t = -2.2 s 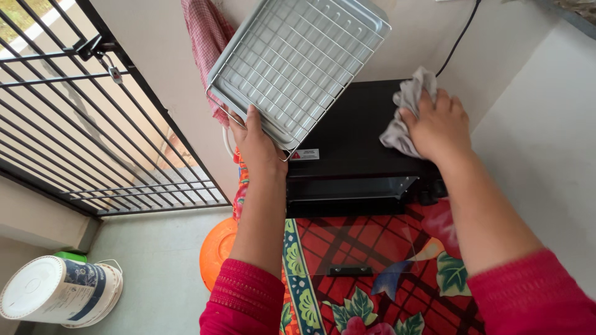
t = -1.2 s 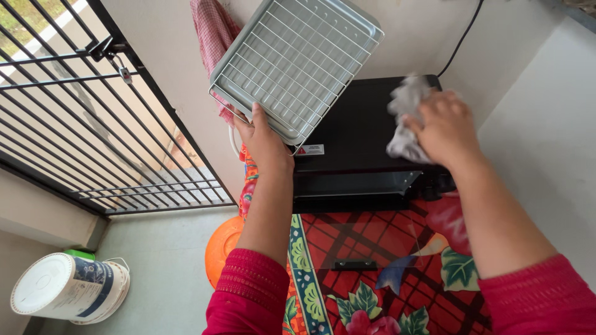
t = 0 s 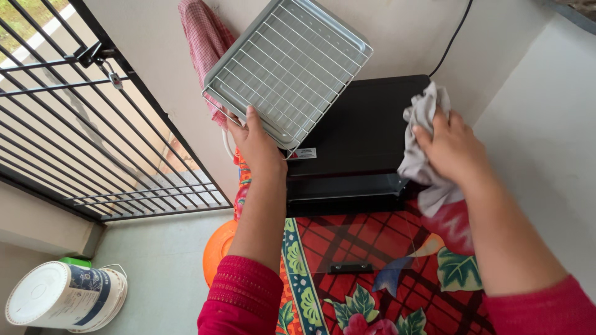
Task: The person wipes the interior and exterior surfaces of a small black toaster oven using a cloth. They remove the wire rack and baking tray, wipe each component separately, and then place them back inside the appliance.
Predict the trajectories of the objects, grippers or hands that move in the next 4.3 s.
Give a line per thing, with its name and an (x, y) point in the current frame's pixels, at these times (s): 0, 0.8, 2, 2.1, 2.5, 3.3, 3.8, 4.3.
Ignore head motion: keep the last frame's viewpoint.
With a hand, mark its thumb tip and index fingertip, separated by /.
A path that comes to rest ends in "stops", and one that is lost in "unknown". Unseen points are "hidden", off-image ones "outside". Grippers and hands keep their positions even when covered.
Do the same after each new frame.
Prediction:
metal baking tray with wire rack: (287, 72) (285, 70) (282, 73) (281, 72) (271, 65) (285, 63) (330, 85) (341, 97)
light grey wiping cloth: (425, 144) (385, 144) (335, 154) (334, 152) (411, 80) (329, 152) (419, 132) (348, 132)
left hand: (249, 109)/(232, 96) (250, 109)/(233, 98) (246, 115)/(229, 106) (244, 117)/(226, 110) (239, 119)/(227, 110) (244, 112)/(226, 105) (280, 105)/(260, 93) (291, 104)/(275, 89)
right hand: (417, 127)/(437, 106) (405, 123)/(404, 100) (307, 179)/(295, 154) (343, 183)/(332, 160) (385, 91)/(399, 72) (321, 179)/(313, 167) (416, 149)/(416, 134) (350, 137)/(344, 115)

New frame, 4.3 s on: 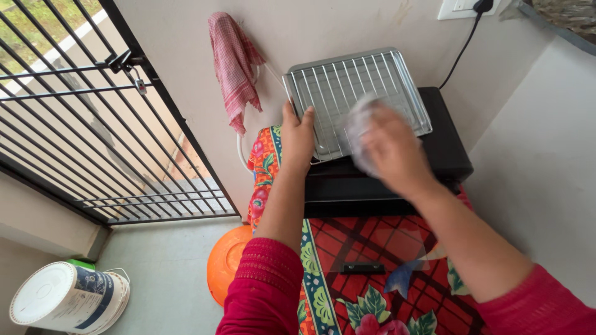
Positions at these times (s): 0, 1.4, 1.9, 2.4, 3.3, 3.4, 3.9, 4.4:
light grey wiping cloth: (365, 133) (367, 69) (392, 105) (397, 84) (341, 127) (342, 138) (419, 124) (357, 118)
right hand: (367, 138)/(362, 118) (378, 62)/(369, 48) (388, 113)/(399, 93) (391, 92)/(408, 64) (336, 158)/(334, 146) (342, 168)/(334, 155) (416, 135)/(414, 126) (361, 136)/(357, 114)

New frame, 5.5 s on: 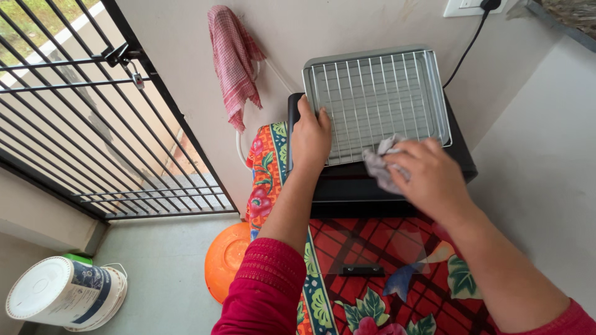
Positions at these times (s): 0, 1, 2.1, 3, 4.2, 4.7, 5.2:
metal baking tray with wire rack: (375, 105) (378, 114) (383, 115) (374, 104) (377, 106) (382, 112) (384, 110)
light grey wiping cloth: (386, 161) (417, 71) (362, 75) (445, 173) (345, 141) (337, 73) (345, 110)
right hand: (389, 169)/(385, 158) (420, 77)/(415, 63) (322, 96)/(318, 71) (444, 158)/(441, 145) (355, 162)/(347, 144) (338, 95)/(327, 78) (352, 142)/(338, 114)

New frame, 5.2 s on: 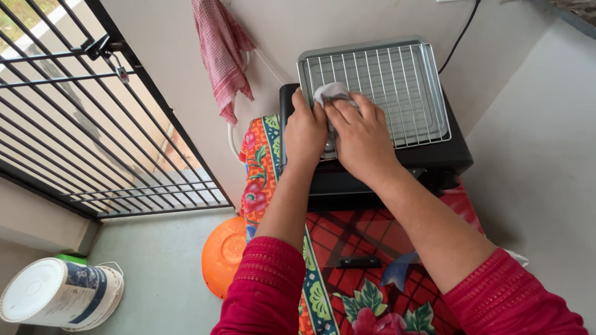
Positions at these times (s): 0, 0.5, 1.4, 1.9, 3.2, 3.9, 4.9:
metal baking tray with wire rack: (372, 98) (369, 101) (369, 97) (368, 100) (369, 103) (368, 104) (368, 110)
light grey wiping cloth: (333, 99) (322, 63) (339, 133) (355, 152) (410, 153) (424, 119) (419, 74)
right hand: (341, 131)/(326, 103) (321, 90)/(310, 65) (344, 162)/(324, 149) (360, 175)/(346, 157) (405, 180)/(403, 152) (422, 134)/(418, 114) (420, 100)/(412, 79)

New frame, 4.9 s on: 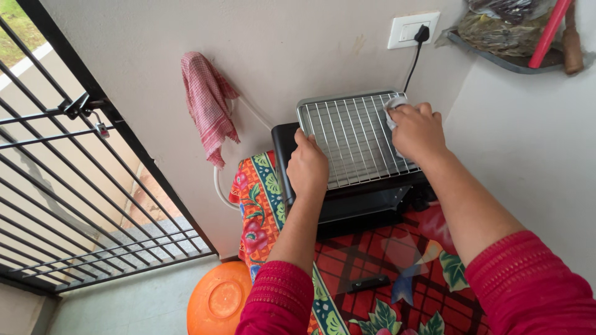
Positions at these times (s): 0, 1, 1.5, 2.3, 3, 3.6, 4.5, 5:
light grey wiping cloth: (395, 108) (408, 166) (346, 221) (324, 103) (336, 140) (348, 177) (392, 150) (333, 99)
right hand: (399, 129)/(389, 112) (397, 192)/(400, 169) (349, 221)/(334, 197) (327, 124)/(314, 110) (341, 166)/(327, 147) (354, 206)/(337, 184) (396, 154)/(409, 129) (333, 105)/(334, 88)

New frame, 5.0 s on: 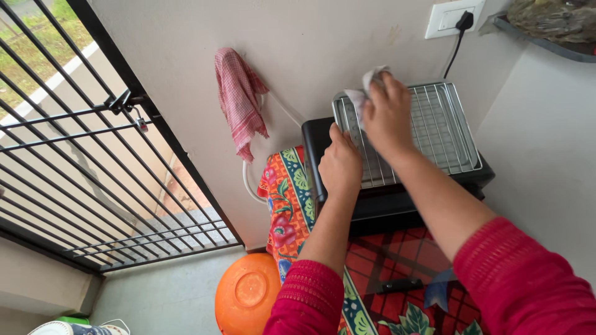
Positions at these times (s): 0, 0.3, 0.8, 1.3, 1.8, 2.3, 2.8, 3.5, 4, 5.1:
metal baking tray with wire rack: (406, 136) (407, 134) (406, 133) (401, 136) (397, 130) (399, 133) (398, 129) (396, 125) (395, 122) (397, 127)
light grey wiping cloth: (368, 91) (341, 91) (338, 89) (442, 79) (474, 152) (433, 131) (432, 132) (436, 133) (429, 126) (413, 90)
right hand: (367, 98)/(369, 80) (342, 112)/(337, 108) (342, 109)/(332, 102) (442, 90)/(437, 83) (458, 171)/(459, 155) (415, 153)/(421, 132) (411, 155)/(422, 133) (417, 158)/(423, 136) (411, 150)/(419, 128) (395, 109)/(402, 94)

